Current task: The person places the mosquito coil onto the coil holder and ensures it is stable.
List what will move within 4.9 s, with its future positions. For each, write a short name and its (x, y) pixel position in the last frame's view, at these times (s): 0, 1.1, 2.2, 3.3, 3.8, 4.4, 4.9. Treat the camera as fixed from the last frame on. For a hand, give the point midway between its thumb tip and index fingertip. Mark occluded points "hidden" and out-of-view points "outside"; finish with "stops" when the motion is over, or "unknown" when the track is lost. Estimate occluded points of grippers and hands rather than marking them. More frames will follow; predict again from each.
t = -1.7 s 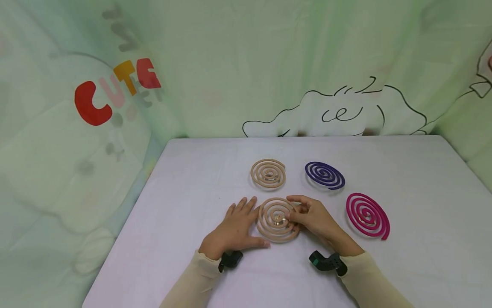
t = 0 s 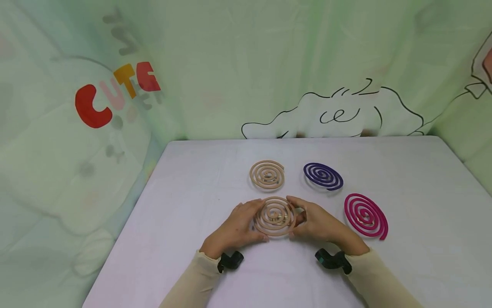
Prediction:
right hand: (298, 215) (294, 210) (290, 212) (289, 205) stops

